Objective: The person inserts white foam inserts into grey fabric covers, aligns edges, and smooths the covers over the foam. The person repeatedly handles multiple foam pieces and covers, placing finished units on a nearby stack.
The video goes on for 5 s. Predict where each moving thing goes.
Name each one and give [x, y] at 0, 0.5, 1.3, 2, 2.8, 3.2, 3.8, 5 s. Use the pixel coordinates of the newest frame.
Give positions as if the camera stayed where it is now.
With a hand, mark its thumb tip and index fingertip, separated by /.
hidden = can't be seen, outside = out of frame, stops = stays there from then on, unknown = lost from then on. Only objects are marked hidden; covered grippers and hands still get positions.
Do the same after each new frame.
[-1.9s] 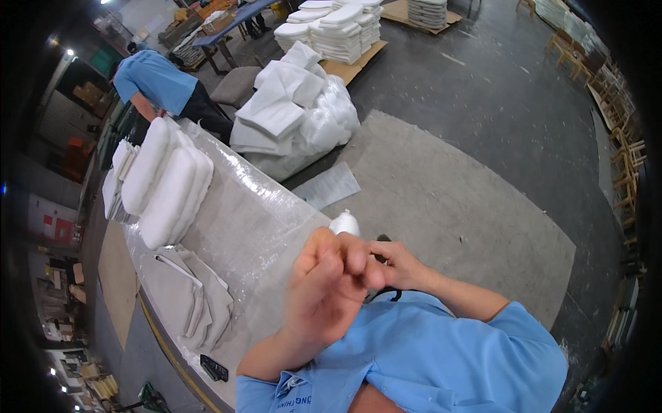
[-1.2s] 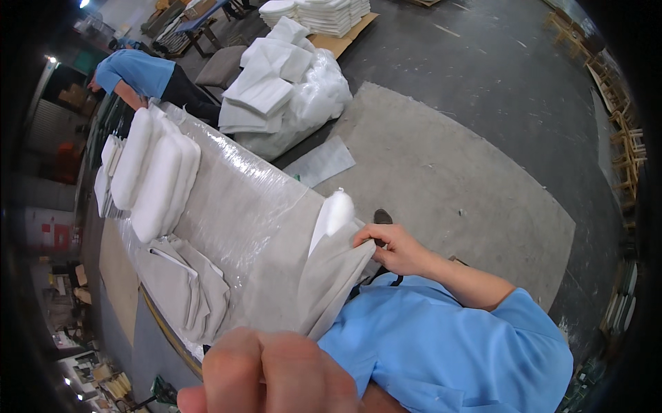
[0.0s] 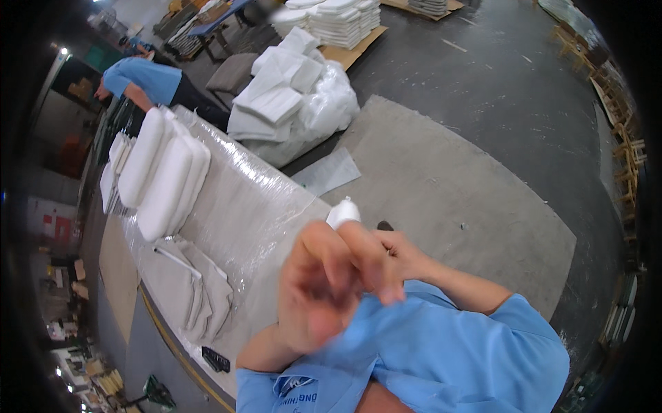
grey fabric cover: [340, 286] [333, 289] [323, 291] [320, 294] [323, 301] [329, 295] [336, 310] [307, 295]
left hand: [318, 323]/[344, 277] [303, 216]/[307, 216] [296, 251]/[297, 262] [291, 238]/[284, 225] [297, 286]/[287, 272] [338, 257]/[342, 246] [341, 284]/[329, 280] [326, 240]/[328, 228]
right hand: [368, 257]/[359, 248] [379, 259]/[364, 248] [355, 262]/[351, 264] [362, 268]/[358, 262] [371, 264]/[364, 259] [367, 268]/[361, 264] [360, 281]/[354, 265] [350, 271]/[352, 258]

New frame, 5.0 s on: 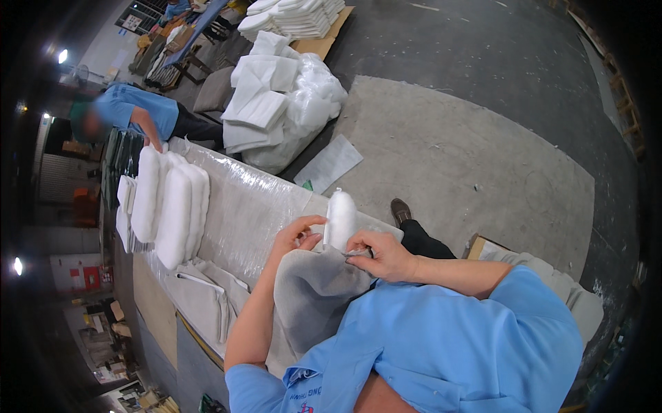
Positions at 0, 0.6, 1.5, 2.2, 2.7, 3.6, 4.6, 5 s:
grey fabric cover: [313, 294] [314, 297] [315, 285] [313, 284] [321, 260] [341, 257] [361, 254] [348, 276]
white foam insert: [340, 219] [340, 219] [336, 202] [335, 200] [330, 187] hidden hidden hidden
left hand: [322, 236]/[322, 224] [346, 261]/[346, 253] [340, 225]/[343, 223] [347, 236]/[343, 244] [340, 206]/[337, 204] [339, 206]/[341, 212] [334, 256]/[337, 262] [342, 298]/[348, 302]
right hand: [351, 262]/[350, 250] [351, 263]/[355, 256] [347, 228]/[348, 244] [351, 229]/[354, 238] [342, 207]/[338, 206] [343, 206]/[342, 219] [350, 192]/[348, 193] [355, 271]/[323, 289]

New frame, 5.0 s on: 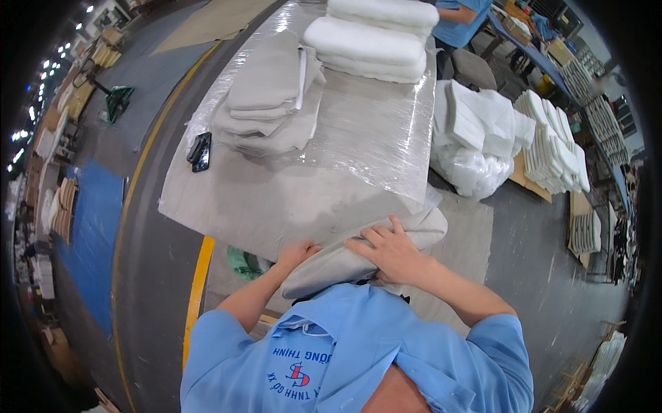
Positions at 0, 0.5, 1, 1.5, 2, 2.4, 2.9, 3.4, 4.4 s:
grey fabric cover: [357, 256] [413, 175] [372, 238] [366, 259] [375, 266] [376, 260] [366, 242] [386, 254] [398, 263]
white foam insert: hidden hidden hidden [413, 233] [409, 231] [415, 230] [422, 230] [428, 230] [422, 238]
left hand: [321, 247]/[313, 250] [340, 203]/[339, 197] [373, 220]/[365, 227] [393, 243]/[385, 245] [395, 242]/[393, 241] [399, 237]/[395, 235] [399, 215]/[393, 222] [416, 228]/[404, 227] [420, 229]/[408, 230]
right hand: [377, 271]/[356, 244] [429, 195]/[443, 181] [372, 279]/[371, 266] [441, 238]/[439, 239] [416, 243]/[414, 238] [408, 238]/[407, 237] [427, 236]/[414, 231] [443, 248]/[425, 239] [430, 251]/[417, 248]

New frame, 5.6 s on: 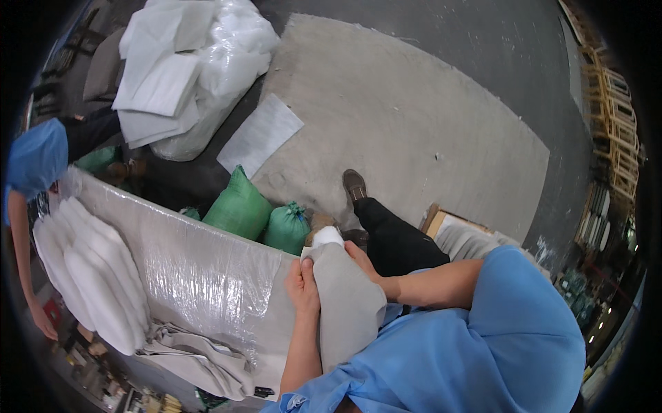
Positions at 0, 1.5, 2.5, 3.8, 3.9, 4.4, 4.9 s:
grey fabric cover: [346, 301] [364, 285] [360, 290] [355, 295] [358, 296] [358, 304] [327, 332]
left hand: [306, 258]/[309, 272] [326, 225]/[323, 234] [325, 240]/[321, 239] [344, 252]/[343, 233] [345, 248]/[345, 230] [355, 229]/[351, 213] [301, 370]/[305, 349]
right hand: [336, 248]/[335, 250] [334, 219]/[340, 220] [334, 232]/[341, 228] [356, 185]/[343, 198] [351, 186]/[336, 198] [339, 190]/[335, 195] [392, 311]/[345, 323]

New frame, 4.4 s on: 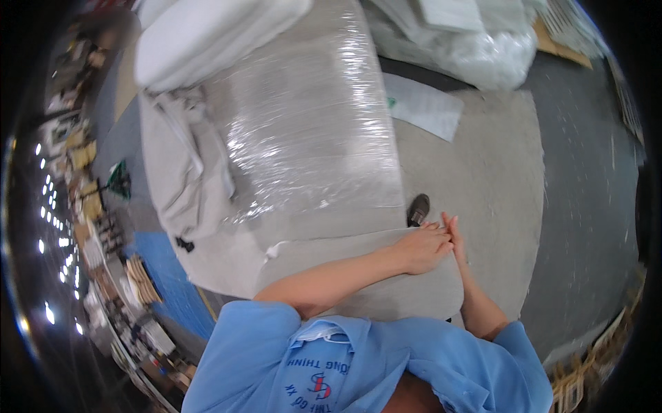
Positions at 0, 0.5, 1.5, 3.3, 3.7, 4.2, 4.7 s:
grey fabric cover: [367, 284] [348, 281] [365, 264] [370, 256] [372, 236] [391, 269] [403, 275]
left hand: [448, 249]/[449, 237] [266, 276]/[285, 264] [351, 295]/[360, 240] [440, 206]/[435, 206] [427, 185]/[421, 186] [432, 215]/[426, 219] [434, 222]/[427, 226]
right hand: [453, 216]/[438, 211] [410, 319]/[385, 294] [426, 229]/[430, 214] [440, 217]/[427, 221] [438, 196]/[431, 201] [439, 220]/[422, 222] [415, 223]/[409, 222]

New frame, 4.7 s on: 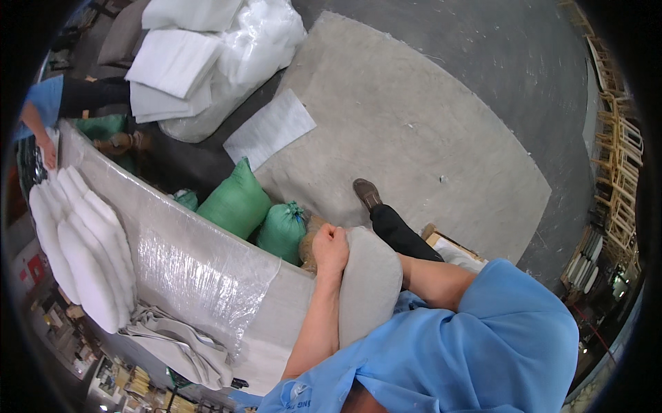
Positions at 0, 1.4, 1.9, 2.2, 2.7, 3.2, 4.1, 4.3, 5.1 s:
grey fabric cover: [366, 284] [336, 321] [343, 323] [339, 323] [336, 322] [335, 335] [319, 358] [327, 348] [338, 331]
left hand: [338, 228]/[338, 236] [301, 328]/[300, 327] [292, 323]/[296, 325] [302, 337]/[299, 336] [292, 331]/[295, 333] [305, 361]/[311, 349] [271, 352]/[279, 332] [304, 334]/[302, 329] [290, 325]/[290, 327]
right hand: [339, 233]/[334, 237] [316, 294]/[326, 272] [320, 283]/[325, 273] [315, 287]/[319, 276] [314, 291]/[321, 277] [364, 300]/[375, 261] [350, 376]/[323, 393] [355, 375]/[331, 378] [297, 318]/[297, 309]

